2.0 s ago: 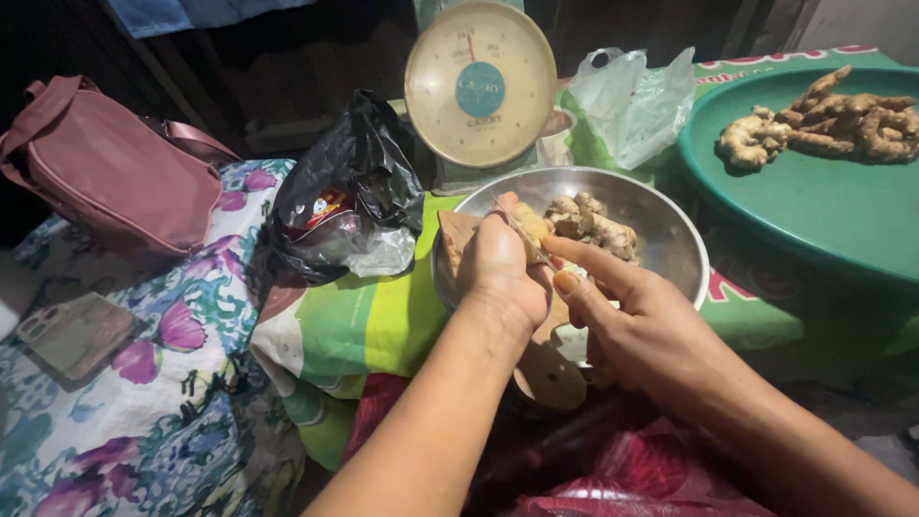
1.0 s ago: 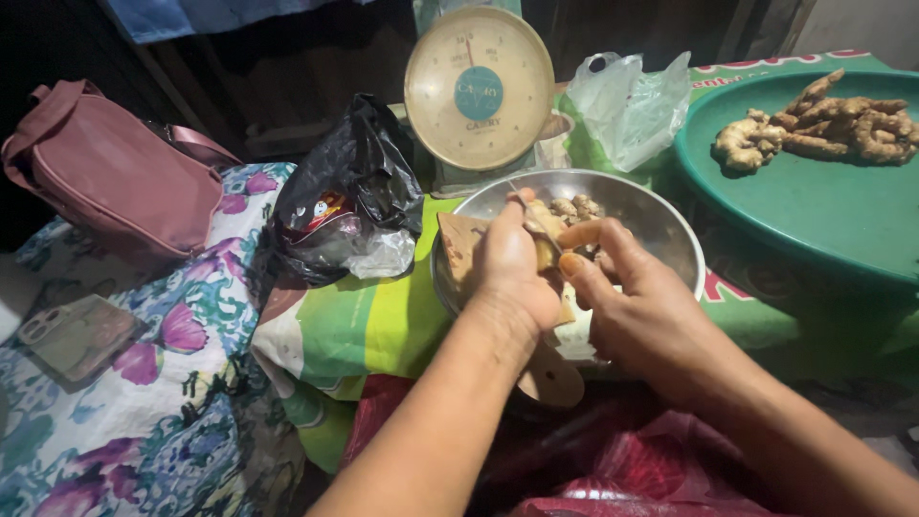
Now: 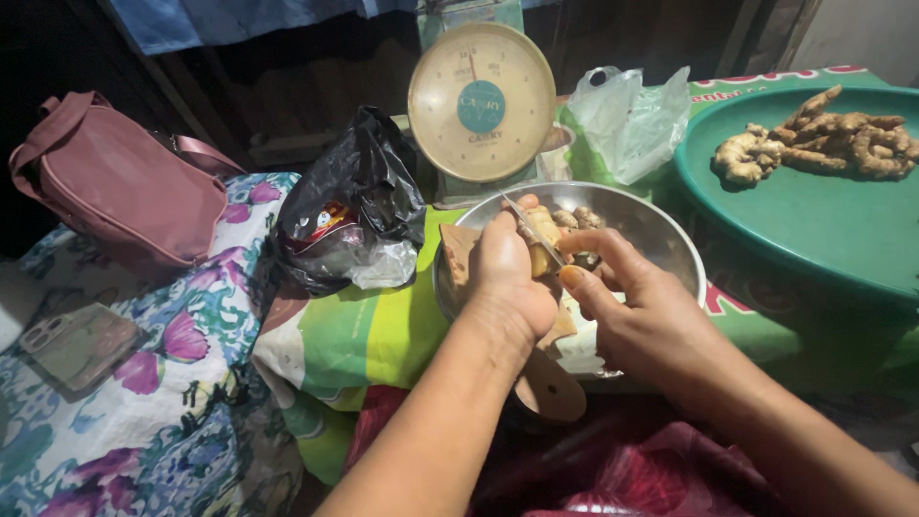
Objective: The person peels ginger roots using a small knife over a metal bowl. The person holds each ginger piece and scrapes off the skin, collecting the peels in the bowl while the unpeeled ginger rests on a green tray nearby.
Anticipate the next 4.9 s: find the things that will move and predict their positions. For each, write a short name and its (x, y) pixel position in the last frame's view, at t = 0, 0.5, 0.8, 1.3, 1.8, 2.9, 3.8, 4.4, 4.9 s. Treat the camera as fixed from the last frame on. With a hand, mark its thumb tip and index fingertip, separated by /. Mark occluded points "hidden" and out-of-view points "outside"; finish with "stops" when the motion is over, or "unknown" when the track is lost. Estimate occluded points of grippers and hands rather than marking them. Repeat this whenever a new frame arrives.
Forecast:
partly peeled ginger piece: (541, 237) (549, 249) (541, 236) (546, 246) (545, 239) (557, 255) (561, 249) (529, 230) (531, 222)
small knife: (556, 258) (569, 255) (562, 257) (559, 255) (570, 253) (583, 236) (584, 231) (641, 270) (552, 262)
left hand: (520, 202)/(534, 202) (526, 208)/(547, 203) (515, 203)/(535, 196) (529, 212)/(547, 204) (521, 204)/(545, 205) (542, 217)/(561, 223) (545, 211)/(566, 214) (515, 199)/(541, 202) (502, 183)/(533, 177)
right hand: (558, 275)/(555, 252) (569, 263)/(558, 247) (578, 273)/(557, 241) (563, 267)/(560, 247) (581, 268)/(561, 237) (585, 244)/(574, 236) (584, 239)/(582, 216) (632, 239)/(626, 262) (568, 277)/(542, 243)

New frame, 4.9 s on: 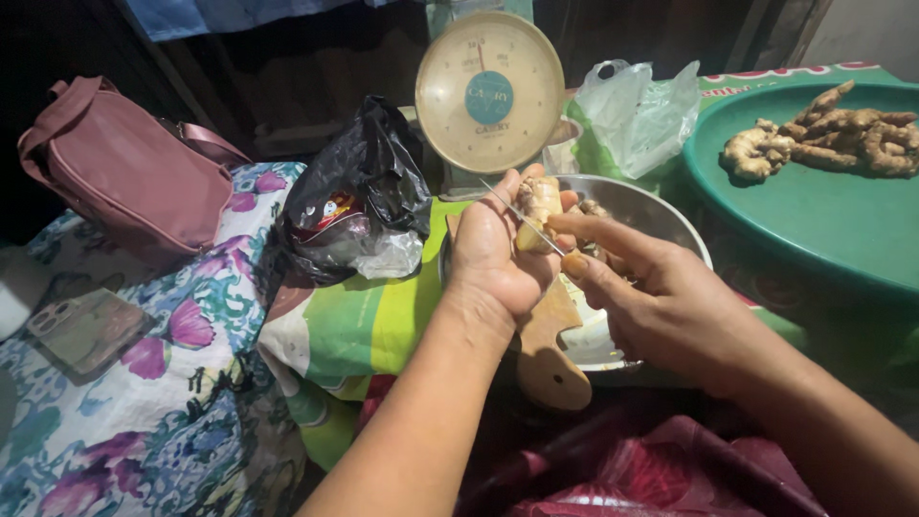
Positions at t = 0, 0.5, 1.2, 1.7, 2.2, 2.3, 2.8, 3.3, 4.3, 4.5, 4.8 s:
partly peeled ginger piece: (538, 213) (540, 215) (547, 218) (554, 234) (556, 243) (557, 237) (548, 239) (554, 245) (567, 250) (555, 244) (536, 234)
small knife: (560, 253) (558, 248) (565, 247) (563, 241) (581, 240) (615, 247) (577, 249) (584, 241) (595, 220) (641, 245) (624, 250)
left hand: (510, 173)/(542, 168) (516, 174)/(544, 166) (526, 192)/(551, 180) (540, 204)/(561, 198) (548, 206)/(574, 203) (544, 200)/(569, 201) (536, 200)/(561, 197) (540, 205)/(563, 206) (563, 205)/(583, 212) (543, 196)/(573, 213) (523, 203)/(543, 206)
right hand: (576, 268)/(551, 234) (580, 264)/(550, 231) (578, 268)/(555, 230) (567, 256)/(572, 232) (590, 243)/(576, 240) (613, 227)/(587, 234) (579, 261)/(568, 225) (587, 253)/(580, 230) (604, 223)/(589, 231) (646, 217)/(629, 230) (620, 233)/(601, 241)

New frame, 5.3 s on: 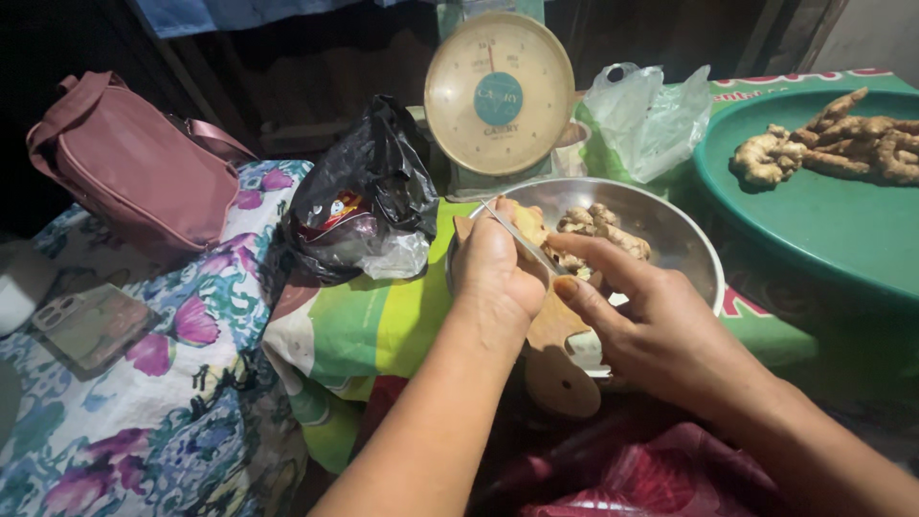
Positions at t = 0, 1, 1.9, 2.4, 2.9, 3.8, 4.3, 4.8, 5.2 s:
partly peeled ginger piece: (527, 230) (523, 232) (536, 239) (551, 251) (546, 233) (542, 231) (544, 237) (547, 245) (548, 245)
small knife: (553, 274) (548, 276) (555, 264) (565, 255) (574, 265) (567, 268) (564, 259) stops
left hand: (504, 199)/(509, 199) (498, 203)/(505, 204) (520, 214)/(518, 193) (541, 212)/(545, 198) (532, 197)/(550, 195) (534, 195)/(553, 198) (533, 202)/(547, 201) (533, 215)/(550, 206) (541, 211)/(557, 202)
right hand: (558, 291)/(548, 251) (548, 291)/(540, 253) (556, 277)/(552, 250) (569, 265)/(573, 251) (594, 279)/(567, 245) (566, 275)/(552, 237) (568, 273)/(559, 249) (564, 270)/(564, 245) (577, 267)/(576, 239)

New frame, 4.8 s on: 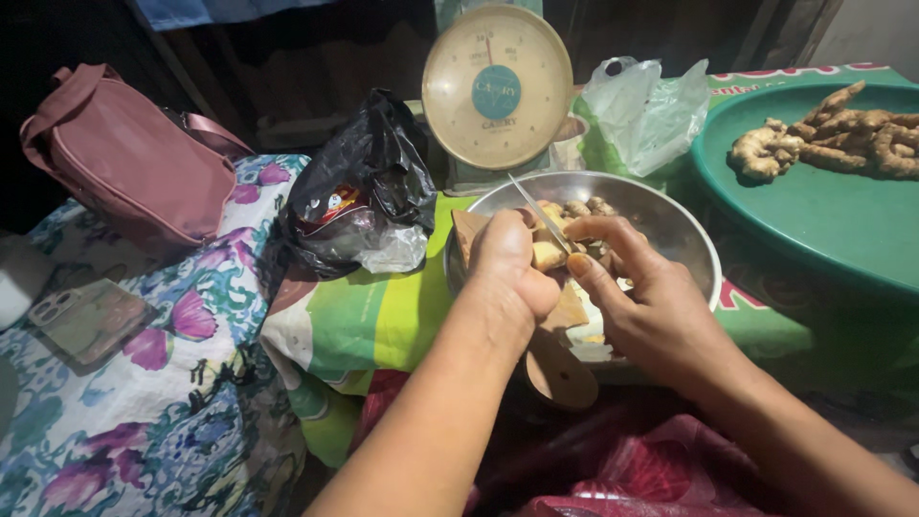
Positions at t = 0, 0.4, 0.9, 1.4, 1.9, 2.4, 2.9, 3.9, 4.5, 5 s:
small knife: (567, 250) (572, 251) (588, 246) (585, 250) (613, 250) (597, 248) (595, 245) (620, 247) (555, 271) (552, 259)
left hand: (534, 210)/(552, 200) (542, 205)/(559, 197) (540, 203)/(556, 197) (546, 212)/(567, 201) (549, 209)/(572, 207) (554, 213)/(582, 207) (555, 211)/(580, 210) (542, 214)/(566, 218) (523, 202)/(545, 206) (529, 215)/(540, 214)
right hand: (566, 264)/(566, 239) (579, 261)/(578, 233) (602, 259)/(581, 229) (593, 266)/(576, 236) (619, 252)/(592, 224) (607, 261)/(586, 239) (604, 255)/(584, 226) (628, 249)/(616, 235) (552, 282)/(542, 232) (558, 271)/(557, 249)

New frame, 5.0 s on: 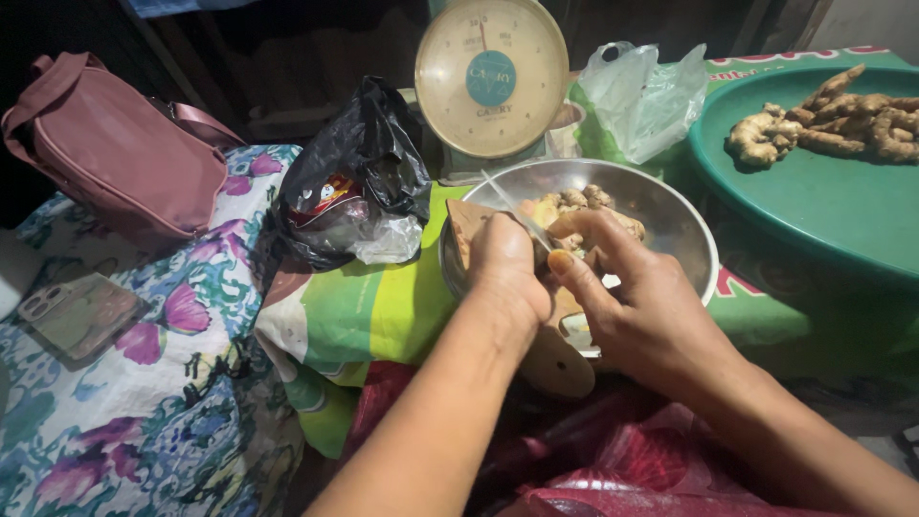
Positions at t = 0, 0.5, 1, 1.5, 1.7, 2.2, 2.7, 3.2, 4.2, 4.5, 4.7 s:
partly peeled ginger piece: (536, 223) (550, 234) (536, 211) (531, 203) (529, 209) (531, 214) (545, 232) (553, 236) (566, 238) (557, 234) (558, 234)
small knife: (549, 247) (610, 247) (561, 251) (557, 245) (559, 246) (553, 251) (559, 236) (569, 235) (588, 236) (571, 239) (568, 239)
left hand: (525, 203)/(536, 201) (534, 198)/(552, 202) (504, 182)/(537, 179) (493, 170)/(534, 168) (494, 174)/(532, 175) (500, 193)/(533, 188) (526, 203)/(550, 209) (532, 210)/(555, 209) (547, 209)/(568, 214) (537, 210)/(559, 204) (538, 213)/(560, 207)
right hand: (555, 260)/(554, 237) (608, 227)/(587, 230) (568, 262)/(550, 227) (569, 265)/(553, 223) (569, 265)/(545, 224) (554, 263)/(556, 221) (570, 253)/(568, 221) (569, 249)/(561, 227) (590, 235)/(577, 228) (581, 254)/(565, 232) (576, 251)/(570, 231)

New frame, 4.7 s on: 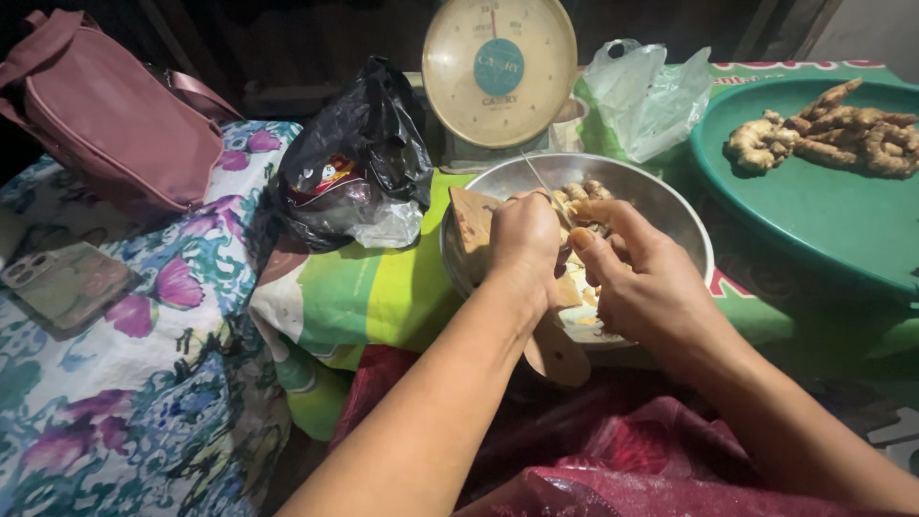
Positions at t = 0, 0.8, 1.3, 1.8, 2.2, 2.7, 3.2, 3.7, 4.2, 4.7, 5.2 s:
partly peeled ginger piece: (560, 223) (546, 224) (542, 189) (542, 197) (553, 200) (551, 203) (546, 204) (547, 208) (545, 206) (552, 208) (545, 200)
small knife: (572, 227) (621, 235) (596, 214) (633, 235) (642, 230) (575, 226) (574, 228) (573, 217) (575, 218) (581, 220) (583, 222)
left hand: (541, 200)/(563, 196) (555, 187)/(559, 196) (549, 148)/(547, 157) (533, 171)/(552, 176) (545, 170)/(561, 176) (534, 162)/(549, 194) (538, 181)/(545, 192) (549, 190)/(548, 201) (549, 192)/(550, 203) (555, 190)/(552, 199) (555, 187)/(539, 199)
right hand: (580, 239)/(573, 220) (615, 199)/(595, 200) (590, 182)/(583, 214) (622, 193)/(609, 205) (647, 193)/(619, 207) (584, 239)/(573, 206) (582, 245)/(569, 201) (577, 229)/(562, 207) (579, 232)/(564, 215) (585, 234)/(567, 218) (596, 234)/(574, 209)

